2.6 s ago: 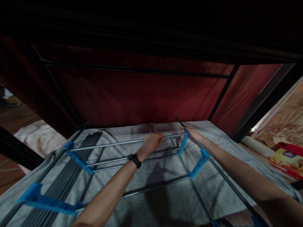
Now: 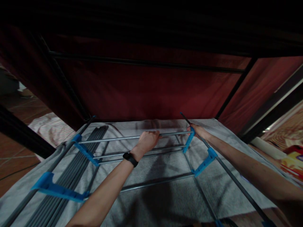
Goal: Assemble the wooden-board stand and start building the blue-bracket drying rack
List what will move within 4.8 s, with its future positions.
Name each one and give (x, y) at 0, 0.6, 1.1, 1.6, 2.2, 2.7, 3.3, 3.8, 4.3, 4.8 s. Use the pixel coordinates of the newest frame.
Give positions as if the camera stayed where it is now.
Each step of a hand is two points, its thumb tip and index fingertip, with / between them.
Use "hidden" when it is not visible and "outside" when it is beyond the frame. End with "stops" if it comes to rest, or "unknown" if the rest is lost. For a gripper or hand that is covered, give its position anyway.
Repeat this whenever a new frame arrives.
left hand: (161, 138)/(157, 137) (162, 160)/(168, 156) (151, 161)/(153, 154) (154, 156)/(155, 154) (153, 157)/(155, 155) (153, 157)/(155, 155) (153, 157)/(155, 156) (154, 161)/(155, 157) (146, 160)/(146, 160) (147, 159)/(146, 160)
right hand: (190, 125)/(188, 129) (188, 116)/(188, 115) (181, 157)/(180, 152) (186, 157)/(185, 150) stops

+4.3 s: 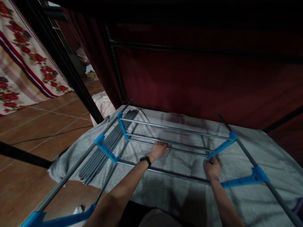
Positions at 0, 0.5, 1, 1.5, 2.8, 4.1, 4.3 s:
left hand: (168, 149)/(167, 148) (168, 149)/(167, 149) (168, 148)/(167, 148) (160, 147)/(161, 146) (159, 147)/(157, 146) stops

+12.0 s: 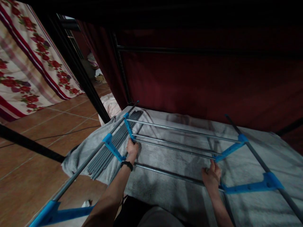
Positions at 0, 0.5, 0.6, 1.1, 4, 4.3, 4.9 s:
gray metal rod: hidden hidden hidden hidden hidden (118, 81) (178, 122)
right hand: (205, 168)/(210, 161) (196, 173)/(193, 166) (196, 172)/(193, 166) (191, 167)/(187, 163) (187, 166)/(184, 160) stops

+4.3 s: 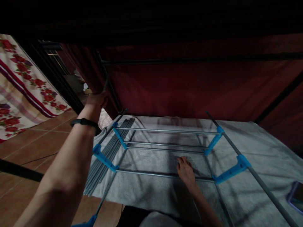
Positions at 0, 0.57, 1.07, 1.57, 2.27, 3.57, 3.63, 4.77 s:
gray metal rod: (103, 93) (163, 124) (162, 157) (162, 162) (162, 159) stops
left hand: (106, 89)/(106, 97) (152, 137)/(151, 137) (150, 162)/(152, 161) (152, 165)/(154, 164) (150, 161)/(155, 160) (142, 158)/(146, 156) (142, 158)/(146, 156) (144, 159)/(147, 157)
right hand: (180, 165)/(177, 160) (180, 165)/(178, 160) (182, 164)/(178, 160) (186, 161)/(186, 157) (196, 161)/(195, 159) (202, 159)/(202, 159) (202, 160)/(202, 160) (203, 162)/(201, 159)

